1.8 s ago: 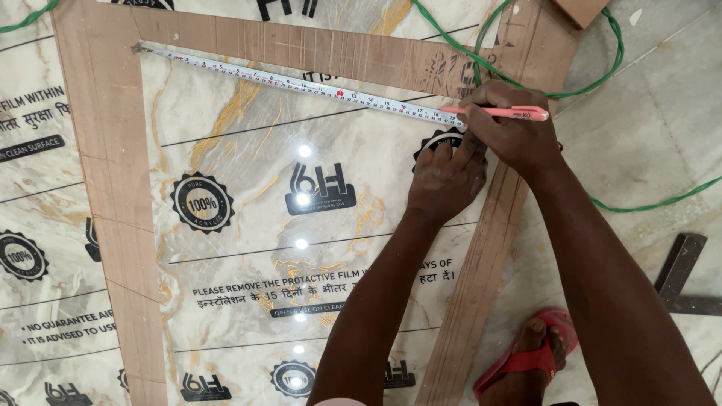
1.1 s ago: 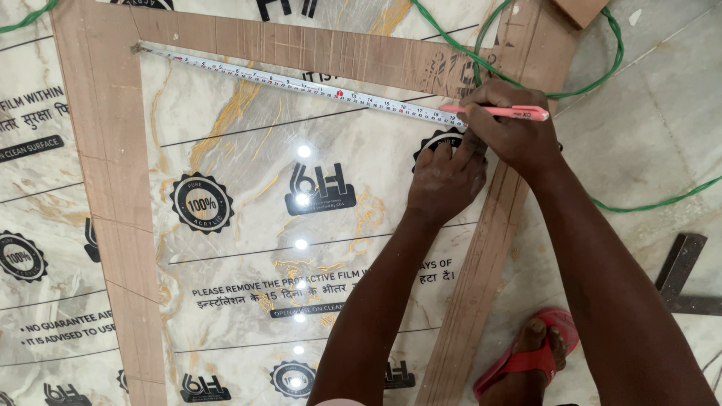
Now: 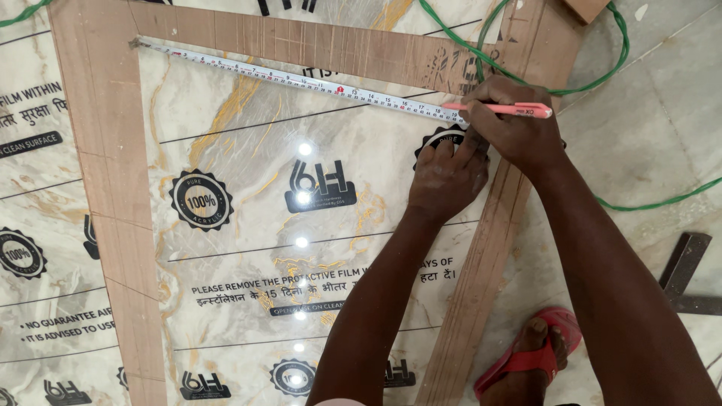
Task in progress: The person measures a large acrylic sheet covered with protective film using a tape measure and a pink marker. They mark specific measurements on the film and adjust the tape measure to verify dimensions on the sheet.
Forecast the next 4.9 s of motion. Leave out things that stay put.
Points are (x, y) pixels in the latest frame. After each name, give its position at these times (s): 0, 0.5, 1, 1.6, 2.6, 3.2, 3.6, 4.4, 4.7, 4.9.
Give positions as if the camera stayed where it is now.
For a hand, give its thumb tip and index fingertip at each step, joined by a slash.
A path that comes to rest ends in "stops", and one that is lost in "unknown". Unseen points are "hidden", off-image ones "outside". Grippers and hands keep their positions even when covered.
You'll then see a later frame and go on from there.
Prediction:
right hand: (466, 110)/(472, 108) (469, 109)/(472, 109) (469, 112)/(476, 112) (472, 108)/(474, 113) (467, 111)/(471, 108) (468, 107)/(476, 113) (468, 105)/(477, 107) (473, 101)/(474, 103) (475, 99)/(480, 107) (471, 104)/(477, 108)

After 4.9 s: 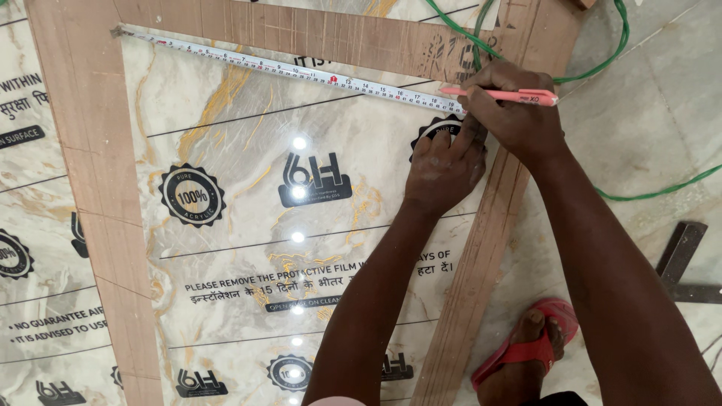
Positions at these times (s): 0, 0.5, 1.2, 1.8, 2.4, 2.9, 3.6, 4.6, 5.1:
blue tape measure with white blade: (307, 73) (307, 75) (307, 75) (308, 74) (308, 74) (310, 73) (311, 71) (320, 76) (325, 73)
pink marker: (502, 95) (500, 97) (502, 97) (501, 100) (501, 97) (502, 98) (504, 96) (509, 129) (511, 138)
right hand: (469, 97)/(475, 101) (471, 93)/(473, 96) (471, 97)/(471, 97) (470, 98)/(476, 104) (468, 98)/(470, 98) (469, 99)/(474, 103) (475, 97)/(472, 95) (503, 125)/(504, 113) (502, 134)/(507, 127)

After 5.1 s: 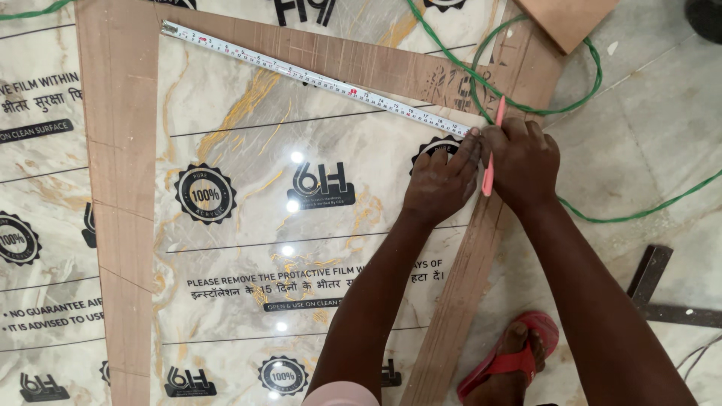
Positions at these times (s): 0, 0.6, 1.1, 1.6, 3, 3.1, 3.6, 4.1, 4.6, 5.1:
blue tape measure with white blade: (327, 83) (337, 88) (325, 123) (293, 185) (333, 340) (336, 348) (324, 374) (317, 379) (309, 375) (309, 373)
pink marker: (494, 147) (503, 151) (504, 212) (480, 253) (442, 352) (443, 358) (426, 394) stops
left hand: (469, 170)/(475, 142) (454, 184)/(466, 154) (238, 385)/(201, 404) (268, 355)/(234, 371) (278, 394)/(261, 380) (302, 397)/(291, 380) (355, 387)/(350, 367) (358, 398)/(353, 383) outside/(385, 395) outside/(392, 395)
right hand: (486, 143)/(491, 137) (494, 153)/(499, 150) (486, 198)/(492, 194) (459, 250)/(465, 244) (441, 353)/(438, 350) (442, 360)/(440, 357) (426, 393)/(424, 391) (416, 393)/(420, 385) stops

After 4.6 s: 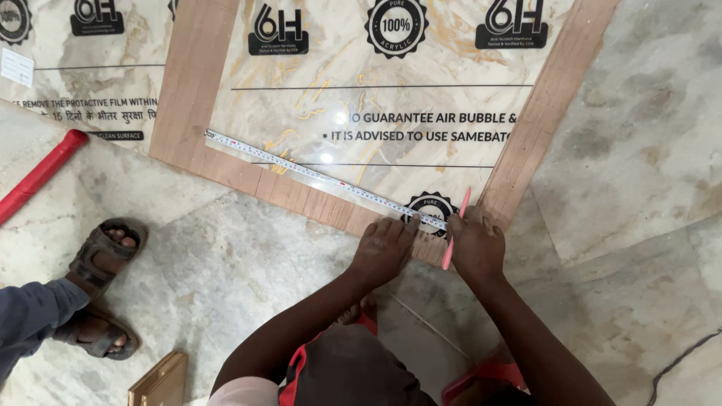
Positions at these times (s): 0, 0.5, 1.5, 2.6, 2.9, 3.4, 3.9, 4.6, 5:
left hand: (410, 250)/(416, 216) (421, 243)/(425, 214) (423, 242)/(428, 220) (421, 242)/(422, 234) (421, 241)/(422, 233) stops
right hand: (453, 231)/(454, 229) (454, 229)/(456, 228) (441, 218)/(429, 210) (432, 218)/(432, 215) stops

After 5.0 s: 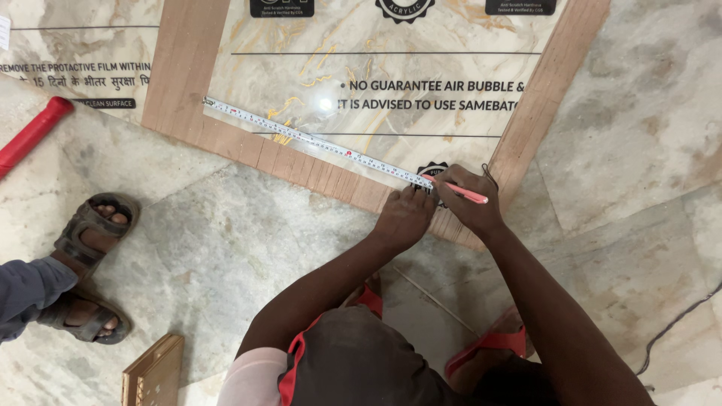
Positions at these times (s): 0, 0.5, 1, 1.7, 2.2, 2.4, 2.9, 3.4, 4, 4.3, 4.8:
blue tape measure with white blade: (325, 145) (323, 144) (325, 143) (325, 144) (330, 150) (326, 154) (439, 175) (433, 141) (324, 149) (320, 157) (326, 156)
pink marker: (456, 188) (455, 188) (456, 186) (453, 188) (454, 213) (445, 223) (452, 185) (492, 138) (472, 185) stops
left hand: (427, 210)/(426, 200) (424, 211)/(424, 204) (425, 209)/(426, 197) (424, 210)/(424, 200) (420, 213)/(431, 186) (394, 197)/(399, 173) (397, 153)/(397, 150) (441, 110)/(440, 127) (340, 142)/(321, 135) (335, 152)/(317, 142) (341, 152)/(322, 145)
right hand: (441, 184)/(442, 184) (438, 183)/(439, 182) (440, 180)/(440, 180) (438, 182)/(440, 182) (449, 209)/(446, 195) (439, 220)/(436, 209) (433, 181)/(441, 163) (477, 122)/(471, 106) (450, 178)/(450, 178) stops

